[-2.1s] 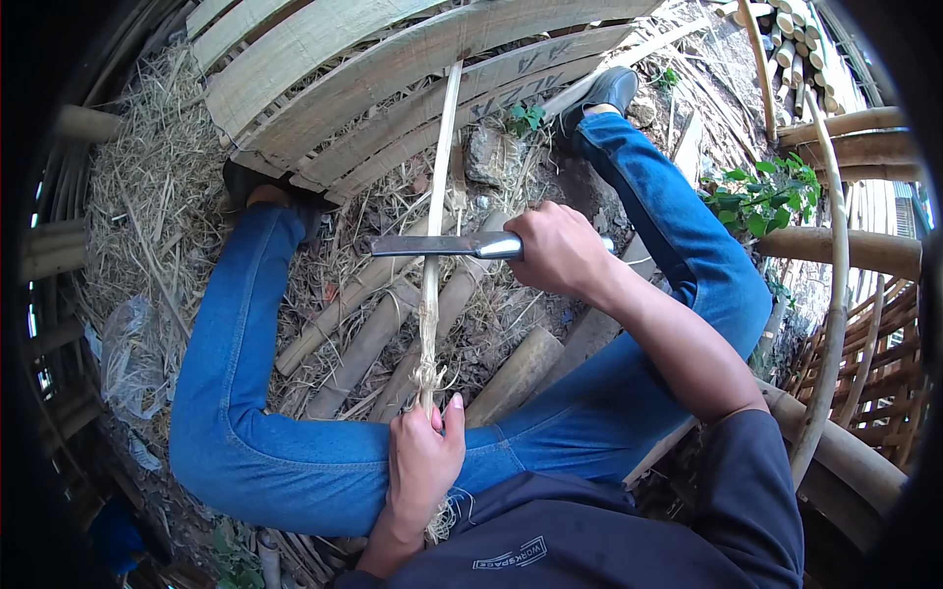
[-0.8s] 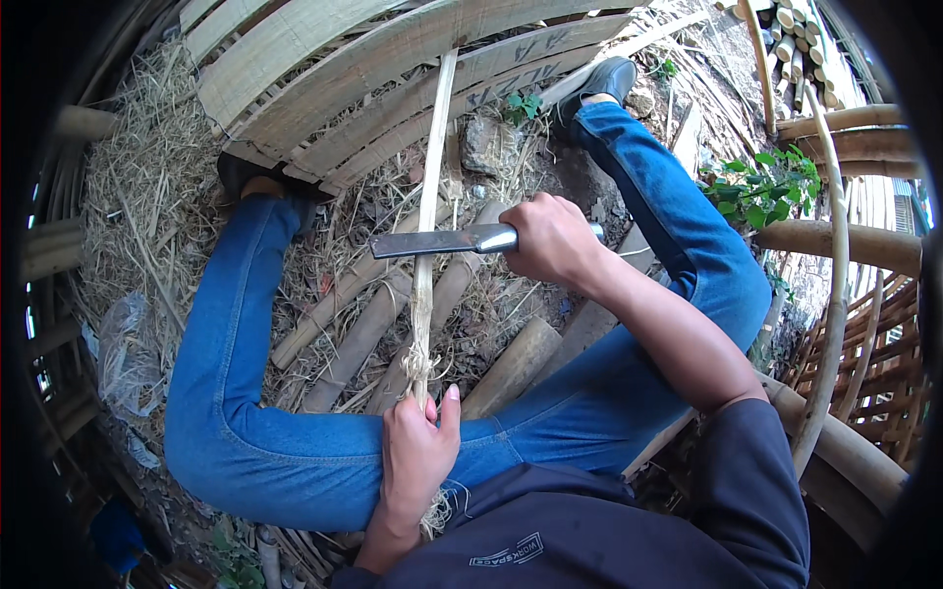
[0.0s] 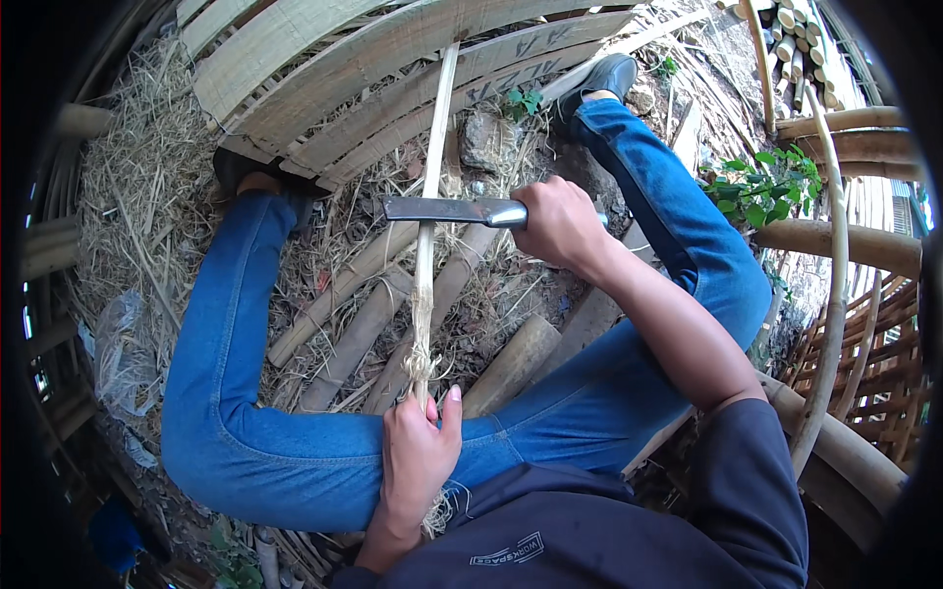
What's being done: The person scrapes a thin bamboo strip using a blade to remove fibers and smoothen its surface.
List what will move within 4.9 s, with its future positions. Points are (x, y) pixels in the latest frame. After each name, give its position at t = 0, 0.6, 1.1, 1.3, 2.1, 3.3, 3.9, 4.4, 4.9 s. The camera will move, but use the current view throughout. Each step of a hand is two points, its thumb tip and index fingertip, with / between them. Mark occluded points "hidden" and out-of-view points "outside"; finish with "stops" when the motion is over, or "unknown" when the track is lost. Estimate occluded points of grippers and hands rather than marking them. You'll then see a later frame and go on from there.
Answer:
flat steel knife with shiny metal handle: (488, 212) (472, 251) (484, 218) (483, 220) (475, 235) (488, 200) (478, 226) (490, 196) (479, 226)
right hand: (523, 218)/(521, 215) (520, 240)/(518, 235) (521, 228)/(519, 224) (522, 229)/(519, 225) (517, 238)/(516, 235) (520, 219)/(523, 217) (520, 236)/(519, 232) (526, 214)/(523, 213) (518, 232)/(517, 229)

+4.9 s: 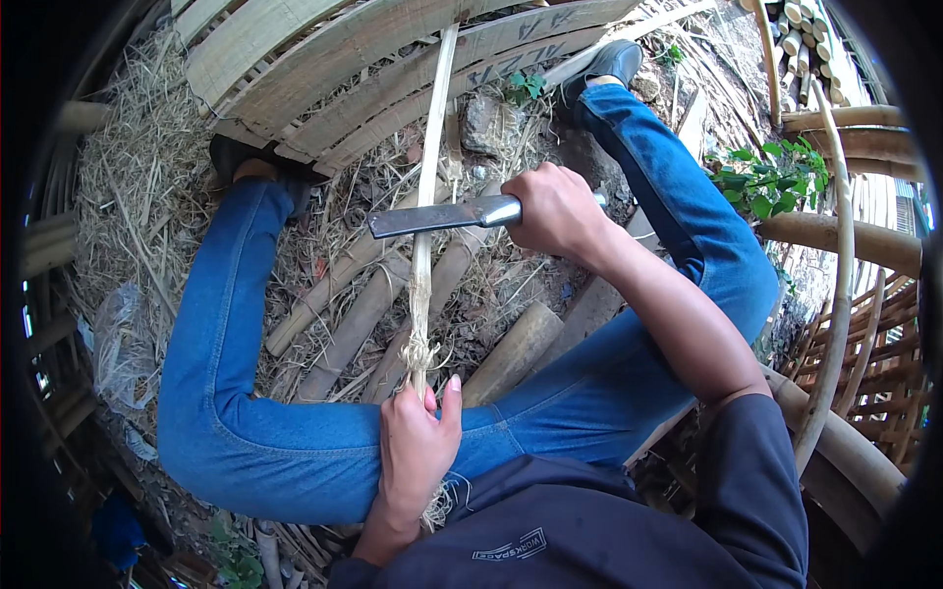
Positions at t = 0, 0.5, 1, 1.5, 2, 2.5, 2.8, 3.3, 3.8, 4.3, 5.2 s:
flat steel knife with shiny metal handle: (479, 212) (482, 210) (477, 219) (470, 234) (477, 217) (481, 202) (477, 204) (492, 189) (485, 205) (478, 211) (480, 216)

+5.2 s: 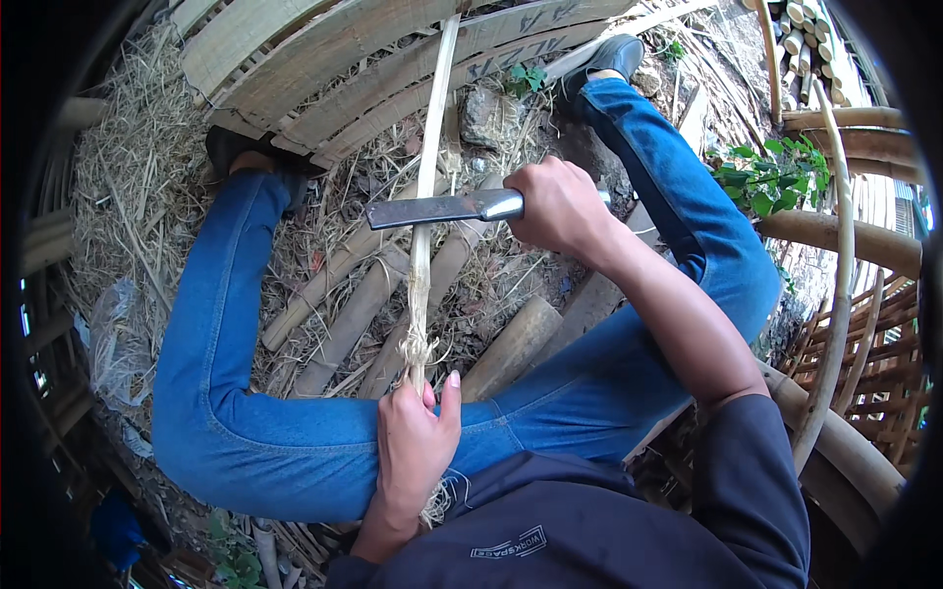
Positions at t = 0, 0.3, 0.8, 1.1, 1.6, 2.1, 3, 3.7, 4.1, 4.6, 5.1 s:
flat steel knife with shiny metal handle: (480, 206) (473, 220) (473, 225) (473, 222) (484, 186) (492, 178) (476, 196) (488, 193) (485, 197) (494, 179) (493, 192)

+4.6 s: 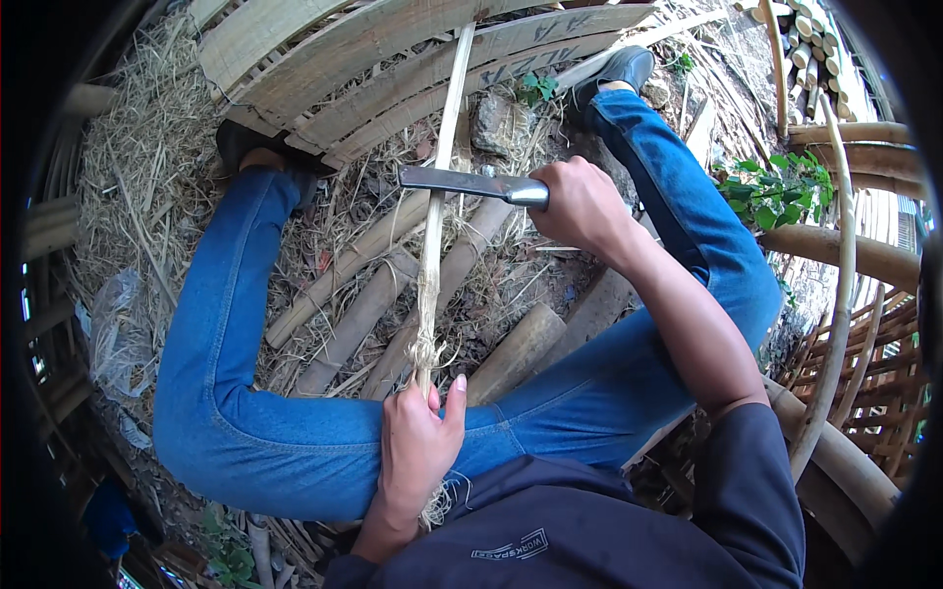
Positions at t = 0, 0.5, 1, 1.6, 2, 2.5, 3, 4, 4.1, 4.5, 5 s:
flat steel knife with shiny metal handle: (505, 188) (504, 201) (500, 197) (509, 186) (488, 233) (488, 221) (501, 194) (471, 235) (475, 234) (490, 233) (487, 233)
left hand: (461, 377)/(433, 408) (459, 373)/(430, 405) (458, 377)/(431, 409) (458, 376)/(433, 407) (460, 376)/(433, 406) (459, 376)/(431, 409) (459, 375)/(433, 406) (414, 366)/(439, 381) (416, 362)/(440, 382) (409, 355)/(432, 384) (462, 366)/(442, 396)
right hand: (538, 206)/(541, 204) (535, 211)/(531, 210) (536, 208)/(533, 205) (537, 205)/(534, 200) (534, 220)/(532, 217) (533, 221)/(530, 218) (533, 209)/(531, 207) (515, 235)/(511, 225) (516, 235)/(513, 225) (548, 238)/(557, 221) (527, 242)/(533, 233)

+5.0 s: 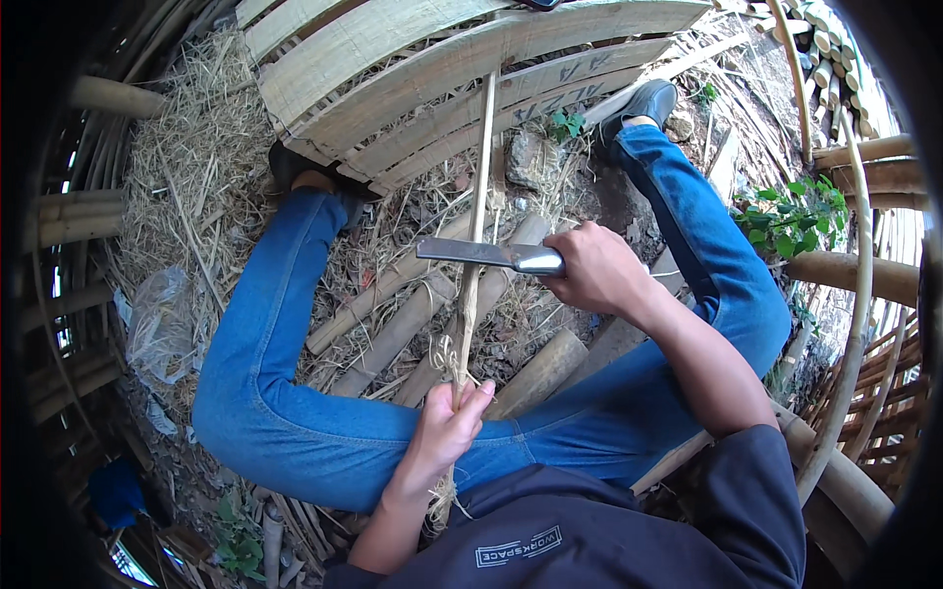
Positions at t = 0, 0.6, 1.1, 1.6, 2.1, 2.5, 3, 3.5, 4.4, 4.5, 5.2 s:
flat steel knife with shiny metal handle: (517, 258) (523, 265) (532, 242) (537, 227) (538, 239) (525, 237) (533, 216) (542, 219) (530, 270) (524, 280) (543, 234)
left hand: (487, 377)/(466, 403) (473, 366)/(469, 413) (477, 371)/(468, 411) (481, 373)/(469, 413) (503, 391)/(467, 409) stops
right hand: (554, 268)/(559, 259) (561, 265)/(557, 257) (567, 255)/(563, 252) (568, 245)/(565, 241) (571, 249)/(569, 244) (570, 244)/(568, 241) (577, 232)/(577, 228) (577, 240)/(575, 238) (567, 268)/(563, 262) (566, 275)/(563, 268) (570, 251)/(565, 247)

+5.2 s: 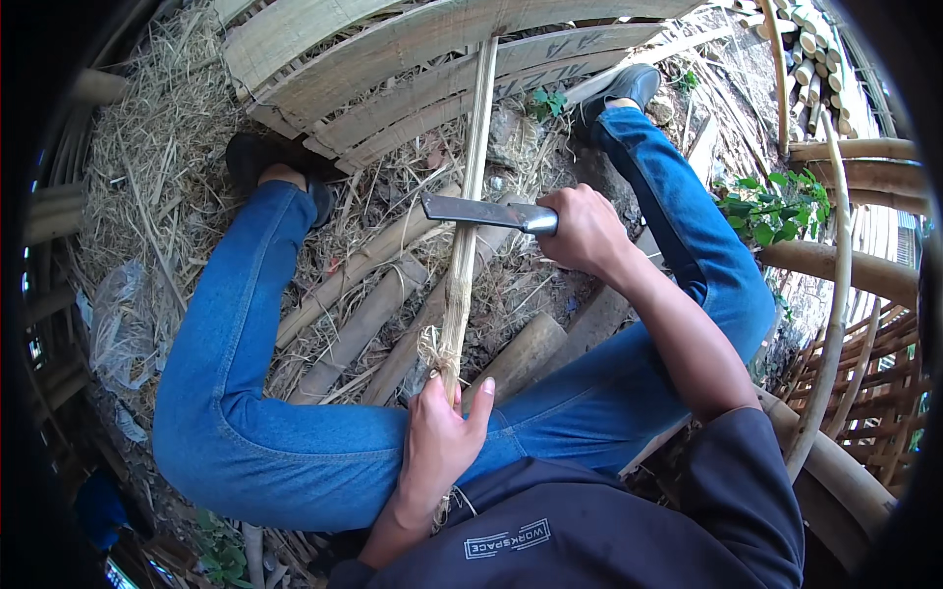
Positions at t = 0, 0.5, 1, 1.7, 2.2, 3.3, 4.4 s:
flat steel knife with shiny metal handle: (520, 218) (516, 224) (514, 236) (517, 209) (535, 185) (521, 218) (513, 213)
right hand: (548, 236)/(543, 232) (551, 234)/(548, 229) (555, 244)/(553, 242) (563, 226)/(561, 222) (561, 209)/(559, 206) (550, 225)/(547, 219) (544, 216)/(543, 213)

